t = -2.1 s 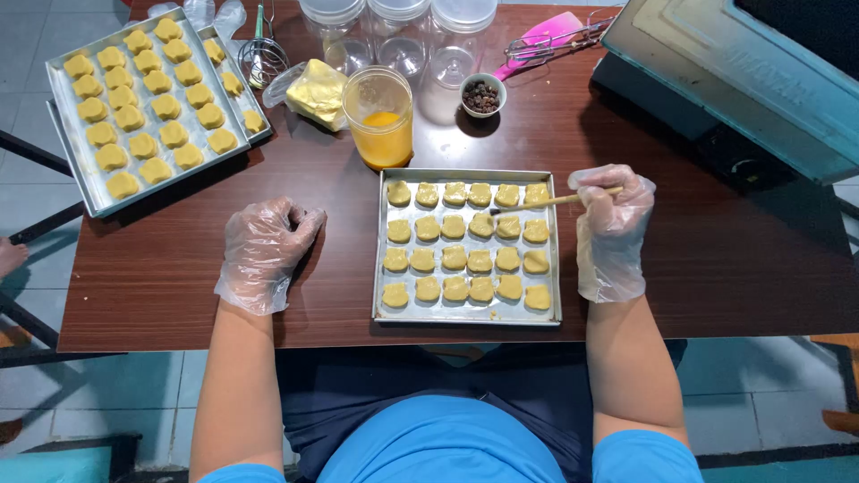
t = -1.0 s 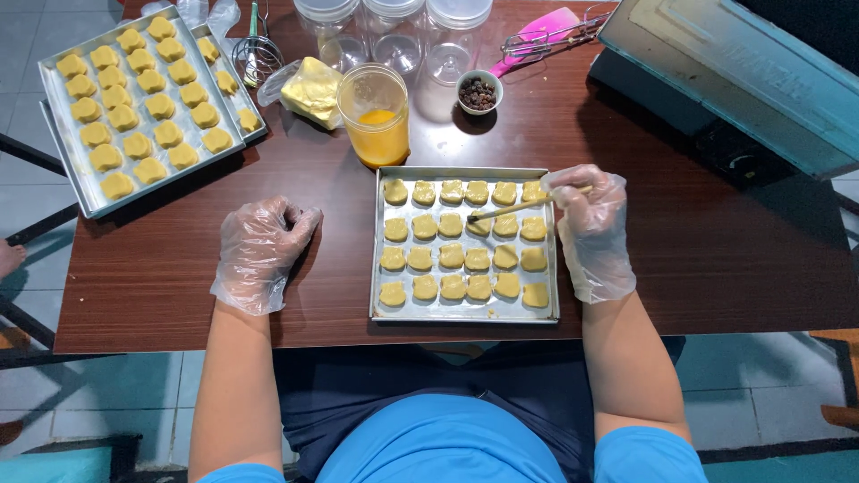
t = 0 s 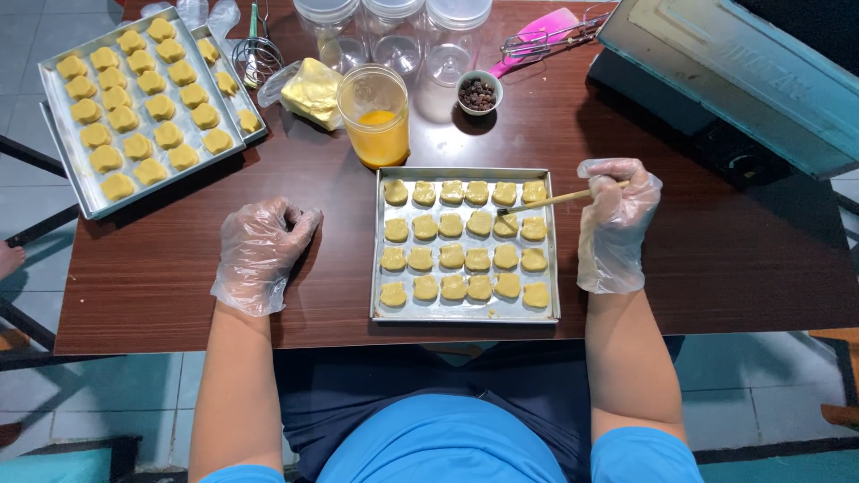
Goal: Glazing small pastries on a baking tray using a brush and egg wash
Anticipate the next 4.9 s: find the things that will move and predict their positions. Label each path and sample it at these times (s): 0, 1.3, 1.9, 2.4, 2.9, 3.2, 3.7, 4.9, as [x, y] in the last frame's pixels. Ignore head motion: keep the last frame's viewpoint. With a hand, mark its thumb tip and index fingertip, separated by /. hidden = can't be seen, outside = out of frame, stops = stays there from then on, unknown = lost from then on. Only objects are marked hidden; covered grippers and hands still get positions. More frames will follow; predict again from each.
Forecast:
right hand: [591, 182]/[587, 173] [565, 168]/[563, 183] [575, 167]/[574, 175] [581, 172]/[575, 179] [579, 174]/[572, 182] [562, 180]/[563, 183] [562, 177]/[562, 180] [578, 169]/[572, 178]

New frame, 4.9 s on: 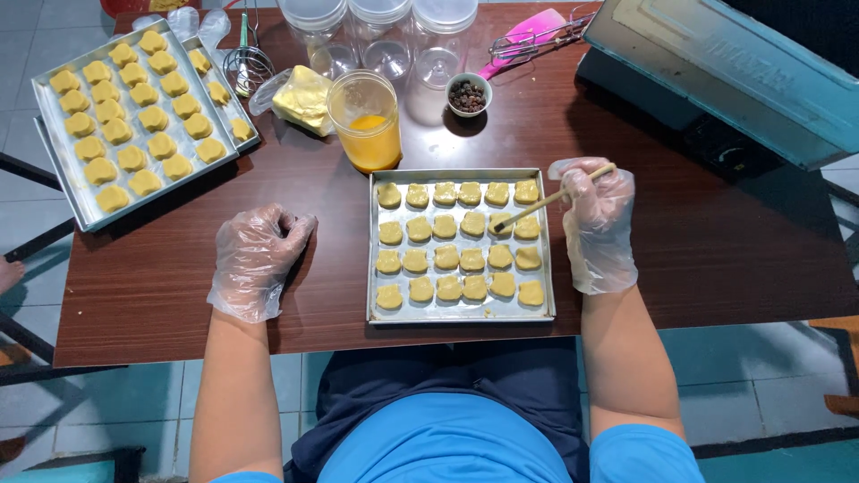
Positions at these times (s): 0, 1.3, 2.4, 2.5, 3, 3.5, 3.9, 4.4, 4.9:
wooden-handled pastry brush: [554, 197] [556, 197] [565, 191] [565, 190] [561, 202] [577, 200] [580, 206] [590, 197] [584, 197]
right hand: [567, 167]/[561, 176] [562, 173]/[554, 172] [575, 162]/[567, 164] [579, 162]/[570, 165] [573, 174]/[562, 176] [597, 174]/[586, 172] [592, 174]/[578, 178] [609, 176]/[601, 169] [600, 171]/[592, 165]

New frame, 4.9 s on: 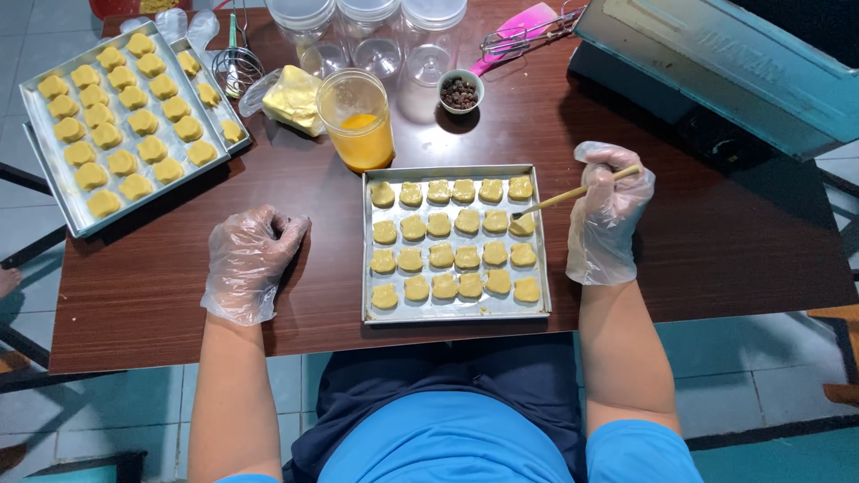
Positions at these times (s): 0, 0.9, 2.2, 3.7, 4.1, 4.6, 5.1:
wooden-handled pastry brush: [577, 192] [579, 199] [569, 196] [578, 170] [574, 169] [579, 172] [578, 181]
right hand: [593, 165]/[585, 160] [590, 173]/[581, 167] [580, 165]/[571, 163] [600, 139]/[598, 138] [589, 139]/[589, 142] [590, 143]/[589, 146] [586, 151]/[579, 153]

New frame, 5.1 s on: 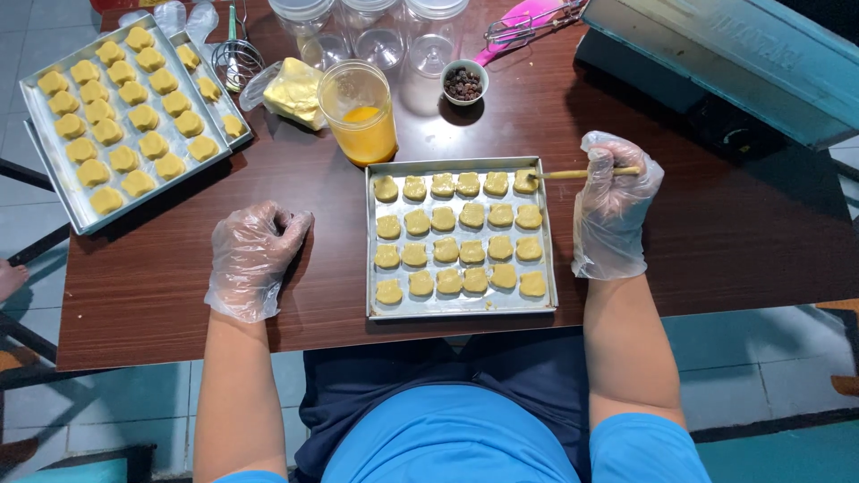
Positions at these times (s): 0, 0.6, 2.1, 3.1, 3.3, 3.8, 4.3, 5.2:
right hand: [592, 143]/[585, 144] [590, 140]/[584, 144] [606, 140]/[587, 161] [609, 141]/[590, 175] [608, 140]/[592, 164] [594, 139]/[579, 169] [605, 140]/[585, 170] [599, 140]/[577, 174]

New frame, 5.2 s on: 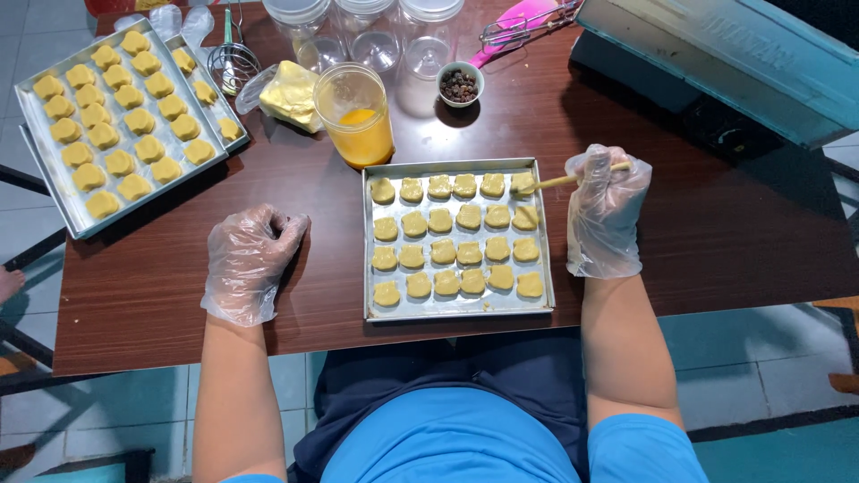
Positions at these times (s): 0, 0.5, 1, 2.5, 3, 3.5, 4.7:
wooden-handled pastry brush: [570, 178] [556, 165] [544, 167] [547, 175] [554, 165] [555, 168] [566, 163]
right hand: [594, 141]/[573, 174] [570, 136]/[563, 160] [548, 144]/[549, 162] [562, 146]/[555, 163] [568, 135]/[566, 154] [574, 134]/[569, 158] [587, 133]/[578, 153]

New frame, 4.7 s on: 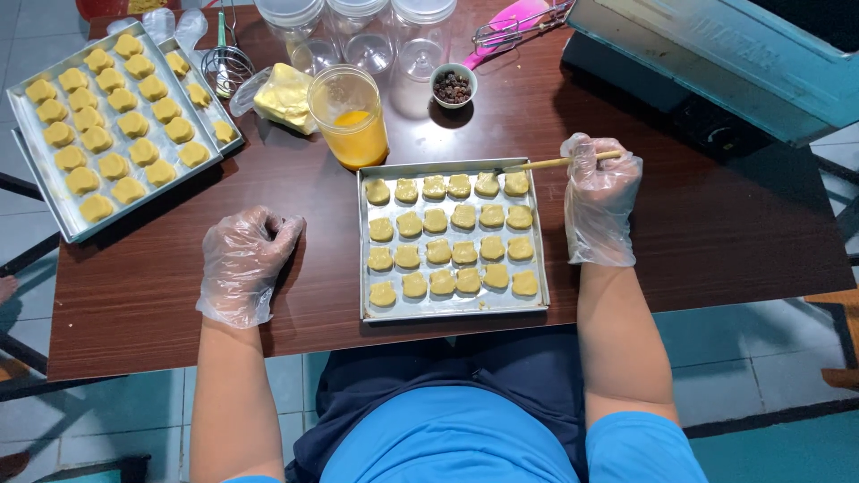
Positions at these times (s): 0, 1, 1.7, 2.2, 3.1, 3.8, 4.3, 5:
wooden-handled pastry brush: [558, 162] [521, 165] [506, 174] [527, 164] [520, 165] [527, 168] [535, 157] [495, 169]
right hand: [579, 132]/[570, 152] [539, 149]/[547, 151] [510, 160]/[523, 166] [539, 143]/[538, 156] [539, 144]/[533, 152] [541, 140]/[534, 160] [561, 134]/[558, 144] [506, 164]/[508, 161]

